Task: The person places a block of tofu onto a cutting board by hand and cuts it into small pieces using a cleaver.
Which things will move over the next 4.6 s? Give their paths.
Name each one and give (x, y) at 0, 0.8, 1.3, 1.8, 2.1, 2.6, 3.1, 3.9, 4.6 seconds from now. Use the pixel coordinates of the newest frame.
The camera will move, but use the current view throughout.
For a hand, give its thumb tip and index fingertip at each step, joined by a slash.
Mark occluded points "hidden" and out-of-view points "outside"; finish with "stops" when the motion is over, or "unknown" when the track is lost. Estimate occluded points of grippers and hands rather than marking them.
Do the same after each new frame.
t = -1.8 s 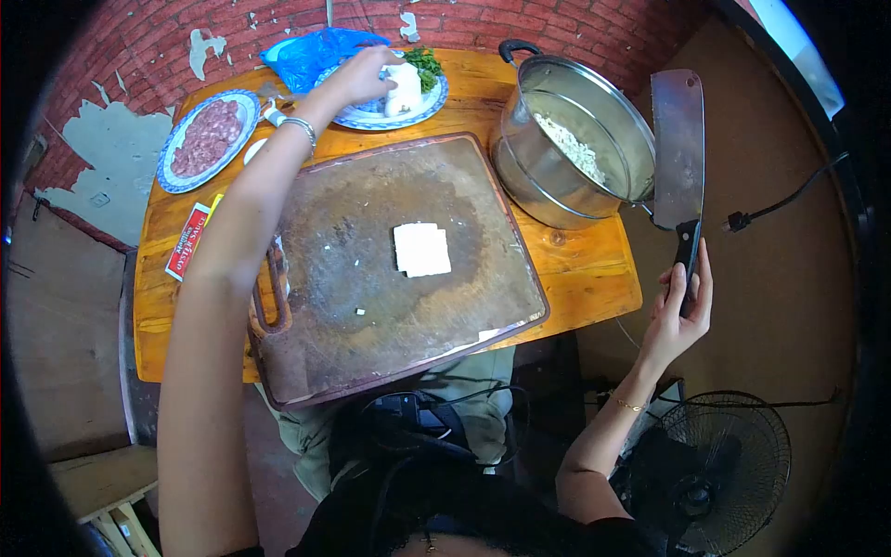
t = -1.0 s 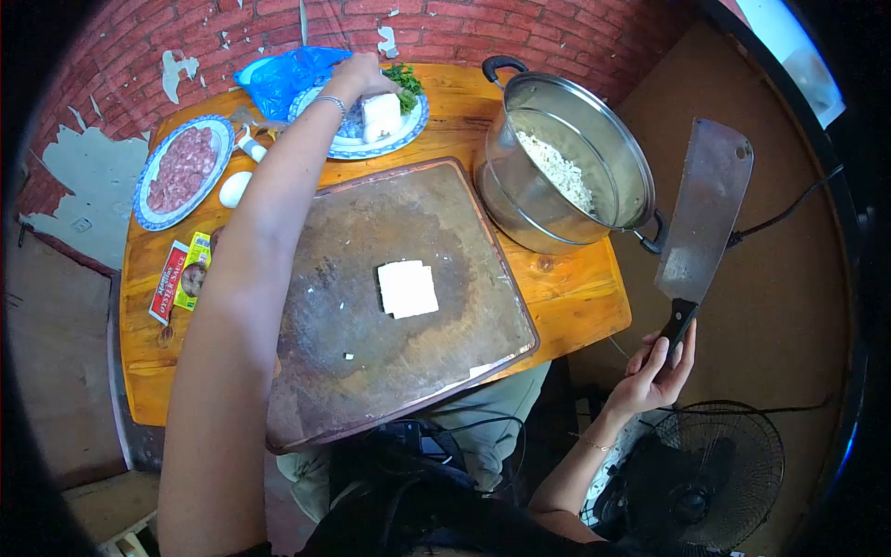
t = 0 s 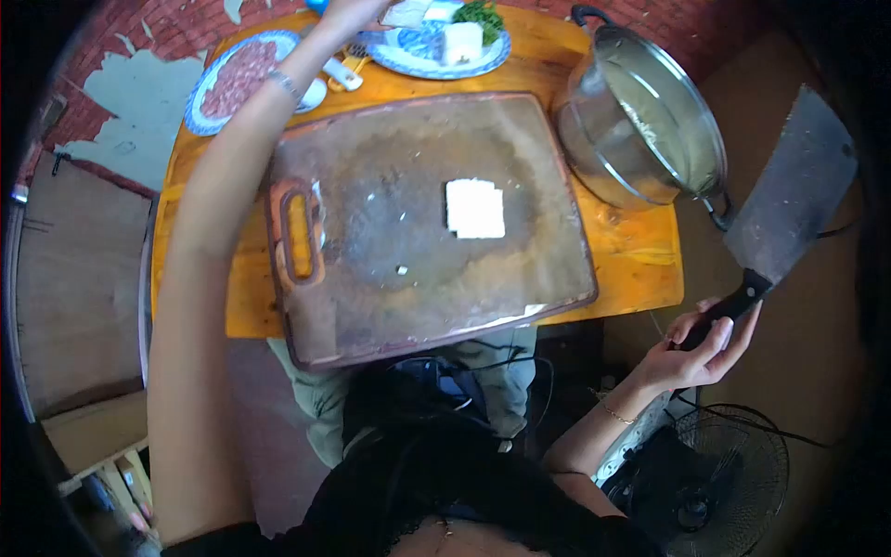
cleaver with black handle: (784, 202) (680, 175) (743, 207) (756, 222) (764, 185) (710, 203) (733, 240) (467, 187) (429, 251)
thick white tofu block: (406, 13) (358, 213) (358, 213) (361, 205) (420, 133) (447, 133) stops
flat white tofu slice: (473, 206) (473, 206) (473, 206) (473, 206) (473, 206) (473, 206) (473, 209) (384, 245) (387, 242)
tiny tofu crumb: (402, 270) (404, 269) (665, 82) hidden hidden hidden hidden hidden hidden
left hand: (394, 2)/(392, 17) (396, 279)/(395, 269) (663, 80)/(655, 71) (357, 241)/(365, 158) (414, 160)/(419, 116) (484, 211)/(495, 165) (476, 205)/(495, 168) (378, 254)/(386, 210) (383, 271)/(384, 236)
right hand: (727, 320)/(755, 299) (652, 306)/(677, 281) (694, 315)/(715, 297) (694, 321)/(714, 303) (696, 298)/(718, 278) (661, 324)/(676, 300) (643, 338)/(665, 295) (501, 334)/(518, 271) (483, 368)/(484, 314)

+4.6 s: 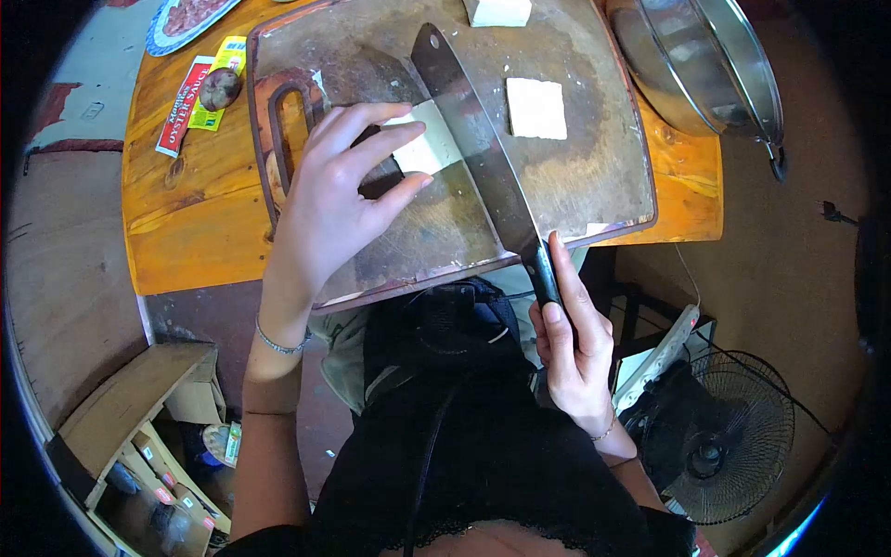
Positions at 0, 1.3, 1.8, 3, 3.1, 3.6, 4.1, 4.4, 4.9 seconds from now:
cleaver with black handle: (482, 150) (476, 150) (468, 130) (462, 156) (461, 157) (457, 136) (434, 144) (444, 143) (423, 144)
flat white tofu slice: (425, 139) (422, 142) (424, 139) (418, 146) (417, 146) (419, 146) (415, 153) stops
left hand: (417, 177)/(420, 131) (414, 178)/(420, 129) (413, 177)/(419, 128) (414, 179)/(411, 130) (414, 179)/(411, 131) (411, 181)/(411, 131) (410, 178)/(401, 134) (403, 183)/(395, 142) (402, 178)/(394, 140)
right hand: (552, 305)/(556, 237) (546, 304)/(549, 234) (531, 286)/(540, 214) (531, 313)/(537, 236) (532, 313)/(539, 236) (519, 287)/(530, 209) (511, 296)/(516, 220) (512, 291)/(522, 214) (501, 292)/(507, 215)

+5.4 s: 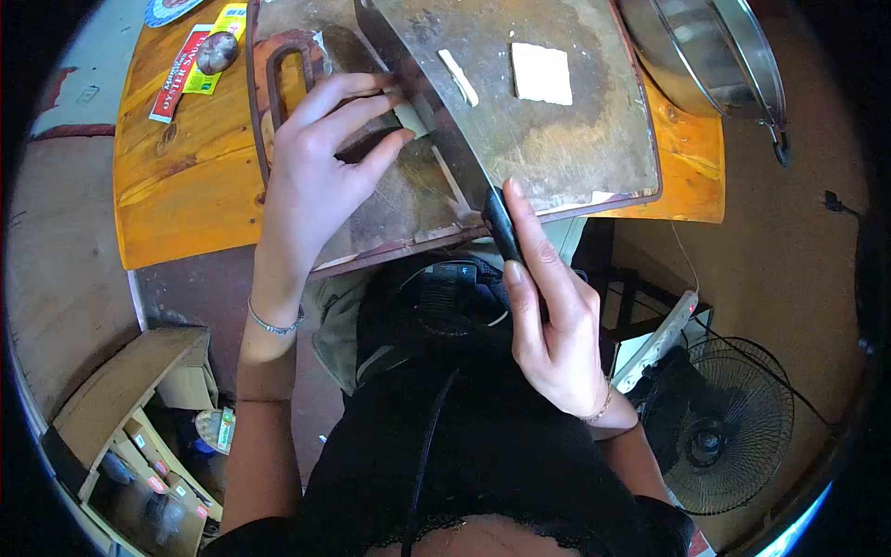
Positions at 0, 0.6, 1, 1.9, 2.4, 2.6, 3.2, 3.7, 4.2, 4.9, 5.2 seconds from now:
cleaver with black handle: (429, 106) (422, 96) (401, 95) (468, 67) (478, 58) (563, 54) (650, 98) (636, 76) (591, 124) (567, 198) (577, 199)
flat white tofu slice: (411, 113) (407, 113) (403, 118) (441, 74) (448, 81) (448, 81) (472, 88) (465, 85) (481, 88) (461, 84) (453, 87)
left hand: (396, 134)/(392, 97) (389, 136)/(386, 111) (387, 134)/(384, 108) (402, 81)/outside (383, 114)/(401, 25) (381, 126)/(395, 48) (408, 86)/(450, 45) (405, 87)/(425, 46) (438, 101)/(467, 53) (419, 101)/(432, 63) (396, 114)/(441, 64)
right hand: (510, 270)/(517, 183) (501, 254)/(509, 165) (481, 247)/(486, 158) (573, 194)/(507, 175) (591, 186)/(525, 163) (616, 200)/(596, 163) (657, 229)/(652, 196) (650, 216)/(645, 180) (635, 285)/(650, 230) (619, 346)/(630, 288) (623, 345)/(639, 289)

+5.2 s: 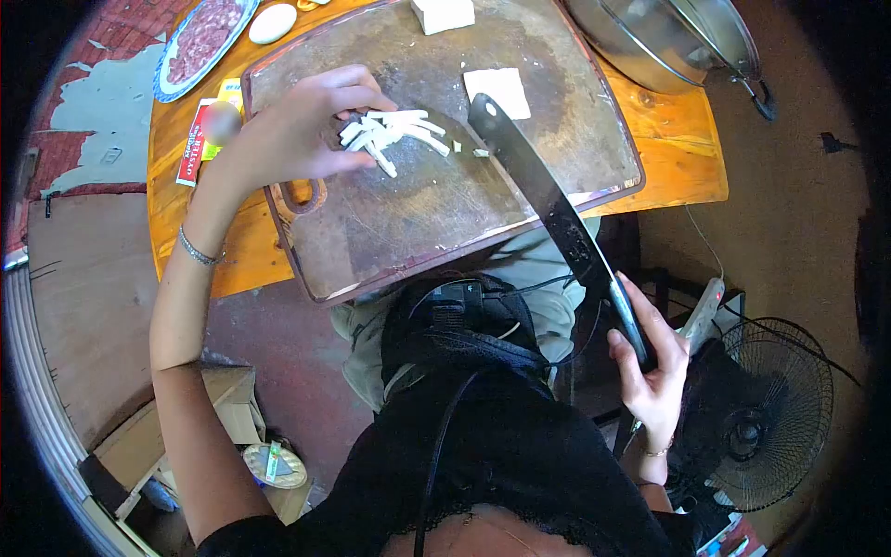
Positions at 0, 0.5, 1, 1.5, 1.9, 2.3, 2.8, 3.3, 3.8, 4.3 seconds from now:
cleaver with black handle: (546, 205) (452, 147) (485, 138) (494, 143) (464, 150) (447, 132) (435, 130) (426, 129) (417, 135) (406, 141)
flat white tofu slice: (390, 135) (387, 143) (399, 133) (391, 125) (390, 125) (369, 137) (366, 141) (364, 142) (361, 145) (355, 150)
left hand: (369, 160)/(396, 111) (388, 166)/(379, 120) (428, 141)/(408, 95) (404, 130)/(396, 92) (406, 129)/(398, 99) (375, 165)/(364, 109) (364, 176)/(360, 137) stops
right hand: (615, 339)/(623, 281) (526, 282)/(526, 221) (559, 280)/(566, 218) (563, 300)/(575, 235) (532, 286)/(543, 212) (530, 268)/(535, 186) (520, 262)/(515, 187) (515, 258)/(507, 181) (510, 261)/(499, 195) (500, 267)/(483, 192)

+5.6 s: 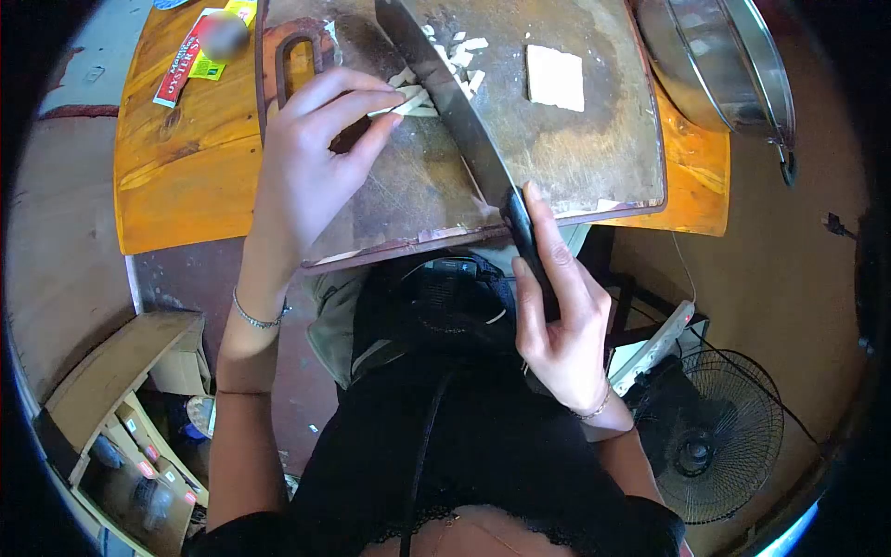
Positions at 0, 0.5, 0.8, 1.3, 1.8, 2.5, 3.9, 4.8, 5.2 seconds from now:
cleaver with black handle: (451, 111) (440, 115) (445, 118) (438, 119) (421, 120) (396, 123) (465, 133) (542, 86) (473, 103)
flat white tofu slice: (422, 86) (418, 87) (414, 90) (408, 91) (426, 82) (427, 78) (460, 67) (437, 78) (436, 81)
left hand: (395, 118)/(395, 99) (386, 122)/(389, 106) (380, 125)/(378, 111) (379, 123)/(377, 109) (374, 126)/(372, 115) (365, 129)/(362, 119) (398, 13)/(376, 48) (374, 123)/(383, 43) (411, 98)/(425, 39)
right hand: (525, 266)/(537, 186) (518, 269)/(528, 187) (523, 278)/(536, 195) (522, 279)/(530, 196) (506, 275)/(512, 191) (489, 275)/(485, 195) (581, 285)/(574, 228) (588, 224)/(604, 163) (531, 239)/(535, 179)

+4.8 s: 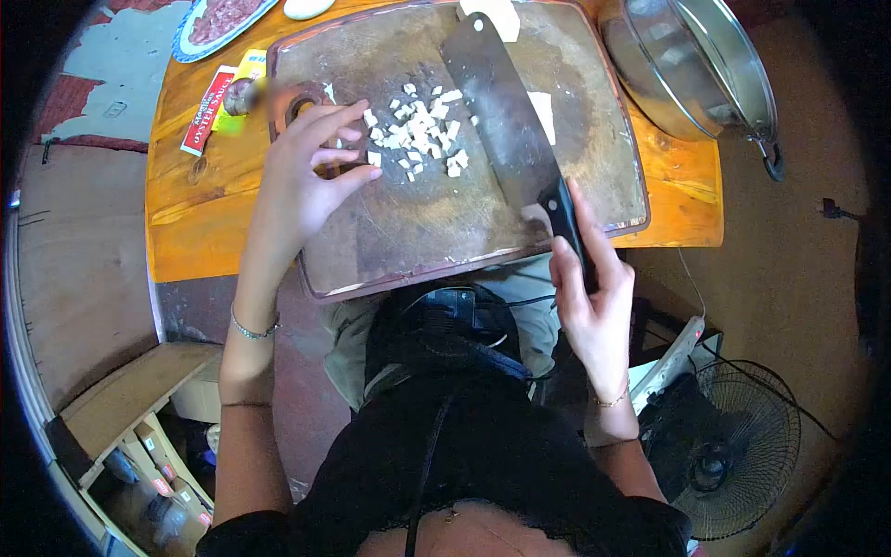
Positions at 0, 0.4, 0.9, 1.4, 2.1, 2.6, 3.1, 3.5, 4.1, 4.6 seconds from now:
cleaver with black handle: (507, 128) (449, 151) (482, 118) (786, 83) (791, 87) (491, 127) (466, 119) (479, 148) (439, 162) (469, 153)
flat white tofu slice: (419, 131) (418, 134) (446, 85) (776, 58) hidden hidden hidden hidden hidden hidden
left hand: (370, 174)/(371, 105) (398, 151)/(404, 98) (339, 107)/(355, 89) (365, 125)/(378, 107) (386, 114)/(401, 89) (365, 115)/(380, 86) (362, 114)/(382, 89) (392, 177)/(388, 115) (372, 159)/(381, 114) (384, 204)/(381, 159)
right hand: (559, 248)/(570, 190) (507, 266)/(511, 212) (574, 240)/(559, 188) (786, 167)/(807, 139) (791, 173)/(809, 151) (592, 272)/(591, 208) (552, 227)/(547, 172) (543, 273)/(550, 217) (508, 270)/(509, 217) (538, 273)/(542, 218)

